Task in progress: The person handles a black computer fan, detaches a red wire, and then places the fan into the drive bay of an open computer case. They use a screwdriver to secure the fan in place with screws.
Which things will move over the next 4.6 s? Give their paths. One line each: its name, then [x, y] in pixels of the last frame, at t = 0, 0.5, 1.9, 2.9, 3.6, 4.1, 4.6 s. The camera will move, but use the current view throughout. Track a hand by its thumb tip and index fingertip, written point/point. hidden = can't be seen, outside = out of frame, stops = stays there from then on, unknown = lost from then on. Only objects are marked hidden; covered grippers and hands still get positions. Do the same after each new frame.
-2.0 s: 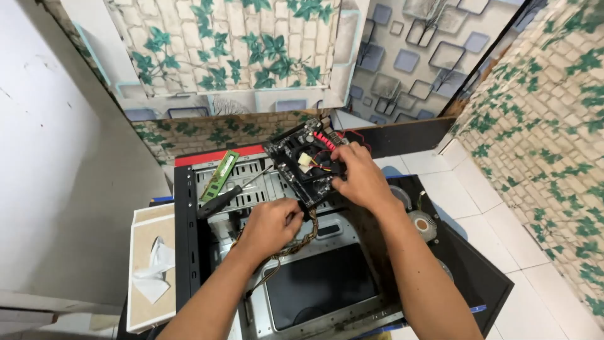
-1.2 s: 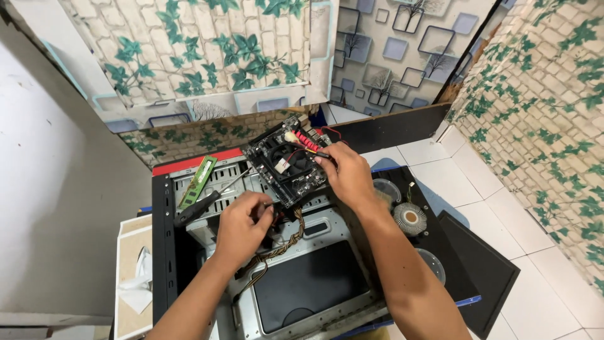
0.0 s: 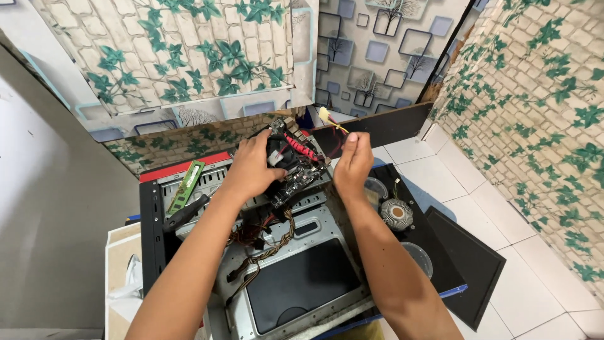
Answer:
black computer fan with red wire: [277, 159] [268, 163] [207, 205] [291, 250] [319, 251] [299, 242] [305, 250]
left hand: [286, 174]/[269, 132] [277, 182]/[270, 146] [209, 224]/[190, 191] [304, 279]/[304, 249] [302, 257]/[299, 220] [278, 251]/[277, 222] [290, 251]/[290, 220]
right hand: [356, 137]/[347, 144] [365, 133]/[349, 142] [304, 239]/[310, 232] [338, 272]/[353, 208] [347, 253]/[353, 251] [364, 244]/[351, 242] [351, 256]/[343, 248]

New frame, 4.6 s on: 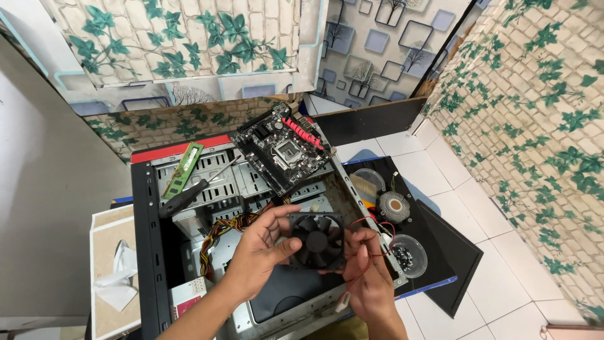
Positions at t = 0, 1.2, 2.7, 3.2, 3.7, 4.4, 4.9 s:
black computer fan with red wire: [316, 241] [314, 245] [313, 253] [313, 253] [313, 250] [311, 247] [311, 240]
left hand: [302, 242]/[300, 210] [301, 239]/[300, 216] [310, 257]/[309, 226] [309, 254]/[308, 226] [307, 253]/[305, 220] [301, 261]/[305, 215] [297, 241]/[295, 201]
right hand: [363, 248]/[354, 240] [362, 237]/[350, 233] [336, 254]/[343, 239] [336, 253]/[340, 241] [327, 260]/[339, 240] [329, 255]/[340, 240] [329, 251]/[342, 236]

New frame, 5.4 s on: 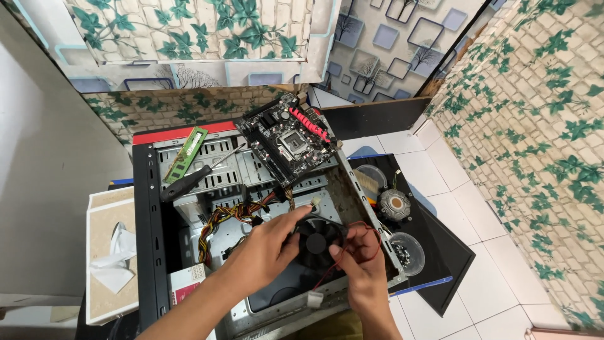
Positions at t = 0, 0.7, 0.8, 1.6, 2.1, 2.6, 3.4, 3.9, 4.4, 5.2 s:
left hand: [297, 242]/[308, 208] [297, 245]/[310, 214] [298, 238]/[309, 215] [294, 227]/[307, 212] [306, 222]/[315, 213] [308, 232]/[313, 219] [316, 243]/[312, 220] [324, 250]/[313, 219] [310, 230]/[315, 216] [319, 252]/[314, 218]

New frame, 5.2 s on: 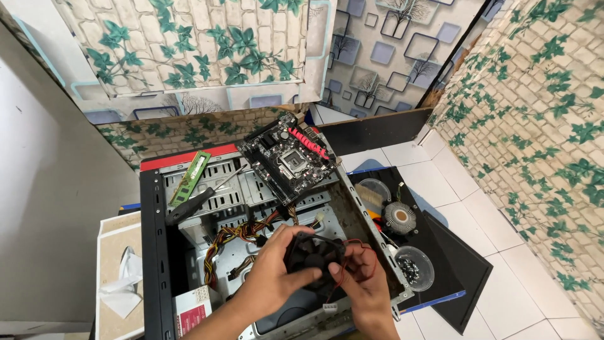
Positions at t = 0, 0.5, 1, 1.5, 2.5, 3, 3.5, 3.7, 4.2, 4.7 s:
left hand: [320, 270]/[314, 236] [305, 277]/[318, 230] [300, 267]/[317, 231] [319, 273]/[318, 230] [320, 275]/[314, 230] [310, 251]/[317, 227] [307, 250]/[317, 229] [320, 272]/[319, 230] [321, 281]/[320, 229] [299, 252]/[313, 231]

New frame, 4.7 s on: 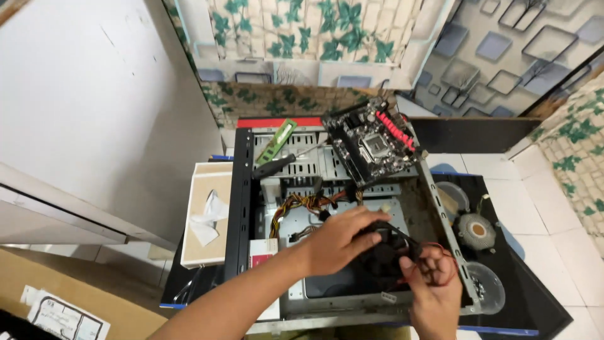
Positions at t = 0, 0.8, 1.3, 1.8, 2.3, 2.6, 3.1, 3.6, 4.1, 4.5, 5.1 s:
black computer fan with red wire: [387, 250] [386, 252] [385, 259] [390, 259] [389, 253] [362, 254] [368, 260] [375, 263] [382, 260] stops
left hand: [378, 234]/[390, 219] [387, 261]/[392, 215] [391, 280]/[394, 223] [389, 250]/[393, 221] [382, 257]/[391, 227] [346, 267]/[353, 221] [340, 248]/[359, 209] [359, 256]/[364, 214] [389, 271]/[387, 217] [387, 259]/[389, 220] [381, 236]/[386, 212]
right hand: [404, 261]/[419, 257] [409, 258]/[419, 257] [420, 258]/[422, 260] [420, 261]/[422, 260] [409, 258]/[413, 256] [406, 257]/[410, 261] [418, 259]/[419, 264] [423, 262]/[419, 264] [414, 262]/[416, 261] [417, 260]/[421, 260] [419, 257]/[420, 257]

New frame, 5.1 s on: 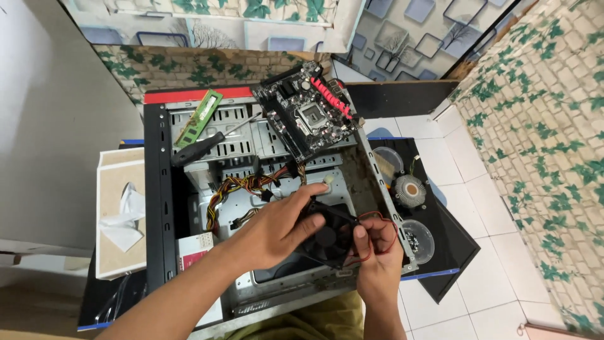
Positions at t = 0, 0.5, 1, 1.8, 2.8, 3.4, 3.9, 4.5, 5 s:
black computer fan with red wire: [326, 235] [329, 235] [327, 233] [310, 206] [293, 197] [322, 223] [319, 239] [317, 235] [292, 227]
left hand: [320, 218]/[325, 189] [327, 236]/[329, 189] [329, 246]/[330, 191] [302, 194]/[308, 173] [281, 175]/[291, 172] [308, 216]/[324, 192] [300, 255]/[299, 241] [304, 252]/[294, 240] [289, 240]/[280, 227]
right hand: [361, 228]/[362, 227] [363, 228]/[364, 230] [363, 228]/[365, 230] [374, 226]/[374, 222] [355, 234]/[364, 209] [343, 231]/[352, 201] [334, 238]/[336, 218] [431, 280]/[431, 274] [429, 255]/[424, 247]

